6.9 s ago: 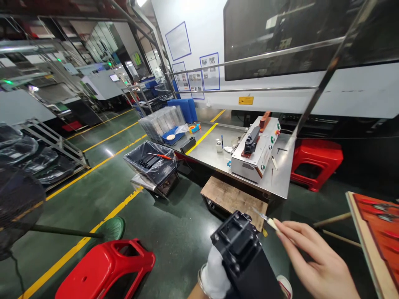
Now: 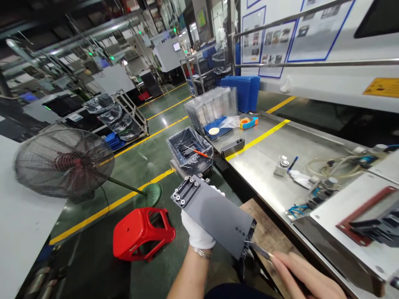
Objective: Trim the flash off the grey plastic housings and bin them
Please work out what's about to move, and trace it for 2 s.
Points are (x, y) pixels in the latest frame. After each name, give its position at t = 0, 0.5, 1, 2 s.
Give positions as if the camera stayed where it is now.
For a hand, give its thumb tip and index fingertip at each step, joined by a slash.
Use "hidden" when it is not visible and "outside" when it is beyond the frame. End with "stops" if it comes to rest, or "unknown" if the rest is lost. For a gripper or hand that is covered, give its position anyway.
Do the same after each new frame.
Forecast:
dark grey plastic housing: (215, 216) (192, 181) (180, 171) hidden
small trimming knife: hidden hidden (188, 164) (195, 157)
left hand: (189, 194)/(203, 185) (176, 171)/(185, 164) (175, 162)/(179, 163) unknown

